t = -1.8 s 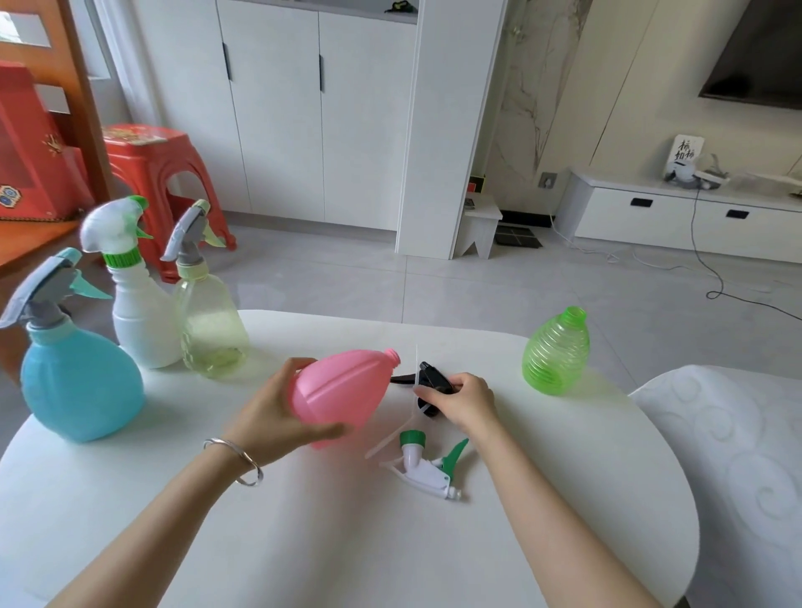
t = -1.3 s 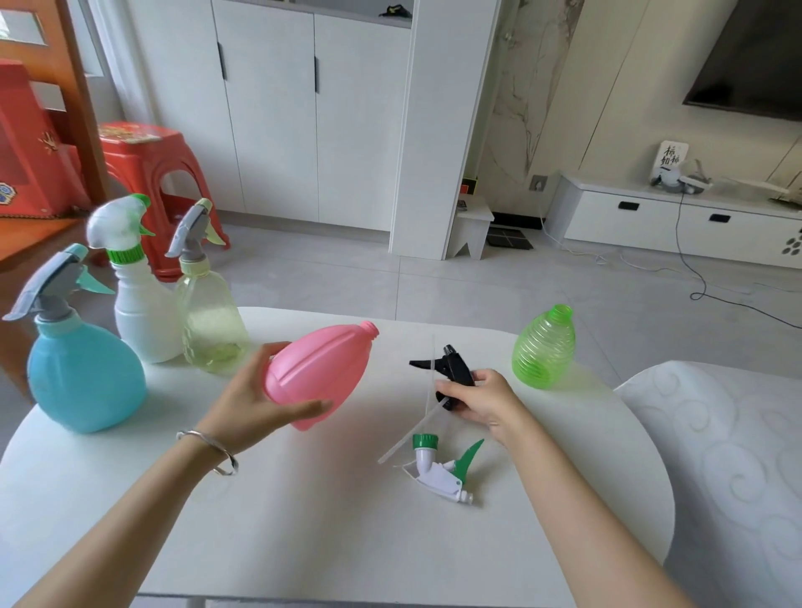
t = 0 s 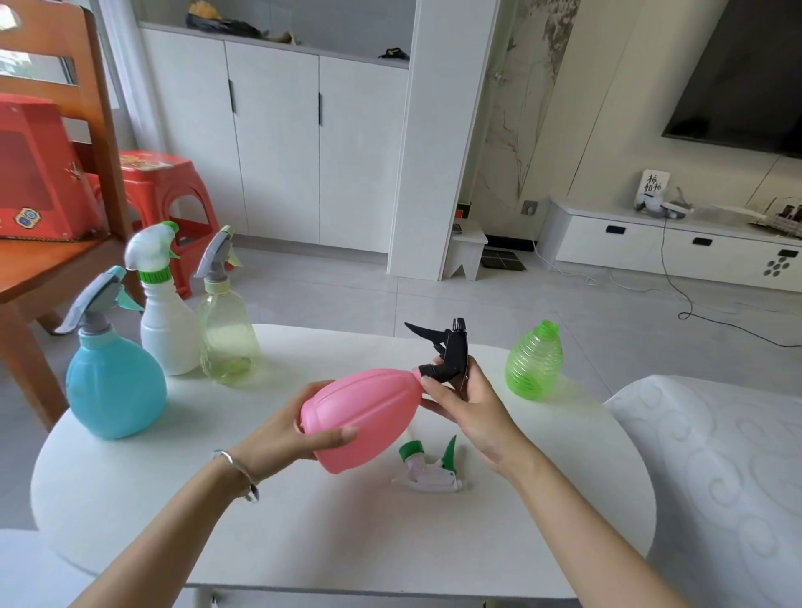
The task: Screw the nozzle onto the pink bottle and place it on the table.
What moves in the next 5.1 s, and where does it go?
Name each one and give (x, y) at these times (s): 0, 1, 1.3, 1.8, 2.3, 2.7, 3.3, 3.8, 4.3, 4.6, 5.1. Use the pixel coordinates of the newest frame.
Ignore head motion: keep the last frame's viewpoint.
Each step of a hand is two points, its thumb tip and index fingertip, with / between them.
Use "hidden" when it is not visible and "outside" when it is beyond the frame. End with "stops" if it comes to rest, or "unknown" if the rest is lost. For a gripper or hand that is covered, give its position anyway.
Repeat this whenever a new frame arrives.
pink spray bottle: (361, 414) (379, 394) (383, 406) (382, 430) (316, 393) (229, 375) (218, 400) (210, 398) (212, 396) (205, 398) (205, 398)
black spray nozzle: (450, 351) (457, 357) (456, 341) (426, 333) (323, 277) (228, 261) (198, 324) (187, 320) stops
left hand: (351, 437)/(349, 387) (363, 420)/(350, 366) (371, 434)/(363, 378) (387, 455)/(380, 404) (299, 421)/(308, 368) (166, 388)/(179, 340) (101, 393)/(62, 357) (125, 392)/(81, 361) (127, 389)/(81, 363) (110, 368)/(57, 319) (330, 407)/(305, 328)
right hand: (424, 376)/(428, 360) (436, 369)/(428, 368) (441, 363)/(430, 352) (420, 364)/(410, 356) (327, 389)/(325, 356) (180, 423)/(225, 335) (172, 436)/(216, 358) (164, 434)/(212, 354) (168, 430)/(213, 353) (181, 412)/(236, 339) (399, 380)/(424, 339)

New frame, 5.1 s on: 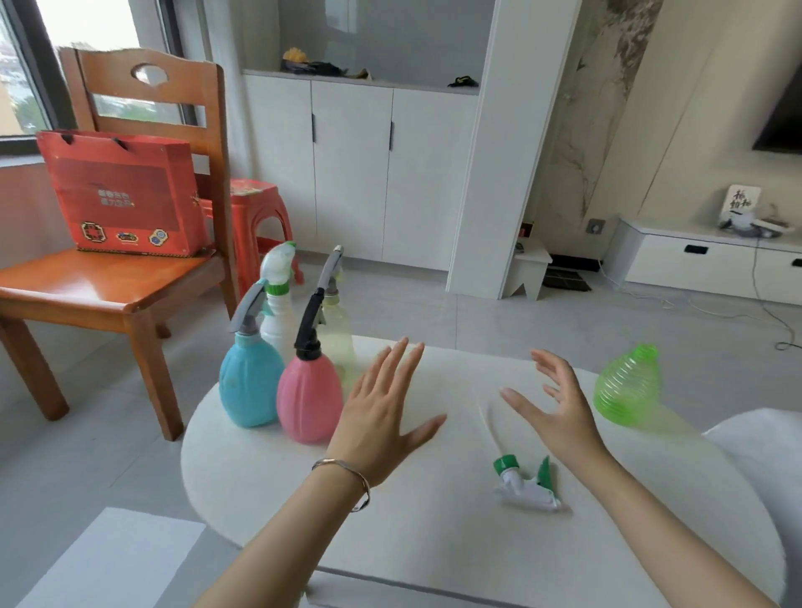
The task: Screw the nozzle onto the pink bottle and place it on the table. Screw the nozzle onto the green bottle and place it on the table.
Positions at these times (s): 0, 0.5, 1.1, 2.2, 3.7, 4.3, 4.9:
green ribbed bottle: (628, 386) (628, 386) (628, 380) (426, 400) (470, 443) (468, 436) (474, 429)
white and green spray nozzle: (526, 486) (526, 486) (526, 486) (520, 460) (566, 407) (567, 395) (574, 400)
left hand: (446, 412)/(420, 339) (591, 404)/(566, 366) (621, 367)/(610, 359) (441, 416)/(415, 383) (473, 441)/(456, 416) (447, 402)/(469, 434) (458, 415)/(465, 417)
right hand: (500, 393)/(524, 354) (640, 410)/(676, 392) (635, 385)/(649, 375) (514, 473)/(508, 436) (567, 405)/(547, 395) (543, 403)/(533, 384) (543, 404)/(534, 388)

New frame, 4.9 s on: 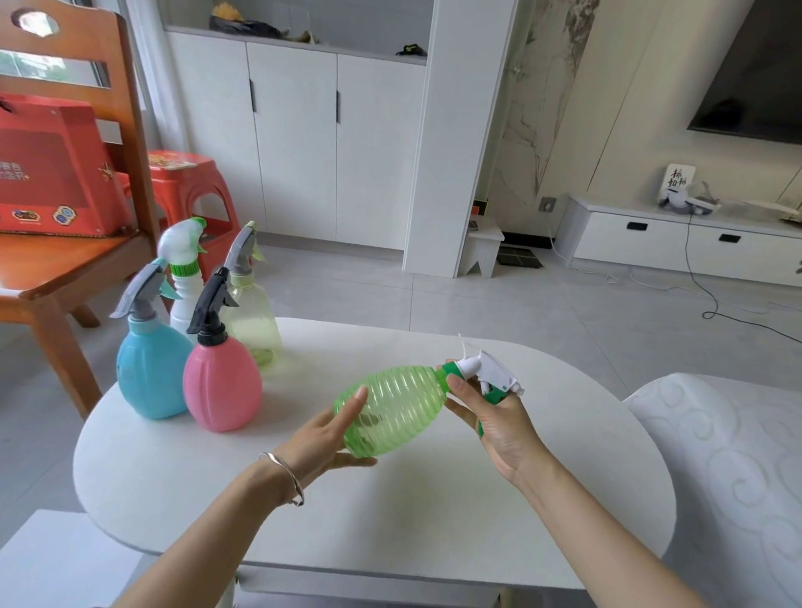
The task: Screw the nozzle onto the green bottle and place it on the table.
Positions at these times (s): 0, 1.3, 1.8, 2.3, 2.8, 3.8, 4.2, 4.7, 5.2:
green ribbed bottle: (391, 409) (390, 398) (394, 402) (396, 401) (392, 446) (340, 405) (216, 369) (99, 426) (127, 444)
white and green spray nozzle: (486, 375) (487, 368) (488, 375) (487, 370) (462, 366) (400, 308) (256, 242) (125, 316) (157, 348)
left hand: (367, 395)/(383, 396) (387, 398)/(382, 388) (397, 430)/(373, 364) (374, 391)/(379, 371) (383, 405)/(415, 435) (362, 426)/(346, 367) (204, 375)/(207, 328) (90, 434)/(94, 378) (124, 441)/(122, 399)
right hand: (452, 380)/(449, 365) (451, 371)/(451, 356) (451, 377)/(450, 364) (453, 371)/(449, 360) (440, 381)/(422, 369) (362, 337)/(357, 331) (250, 360)/(264, 325) (87, 462)/(134, 380) (117, 471)/(154, 409)

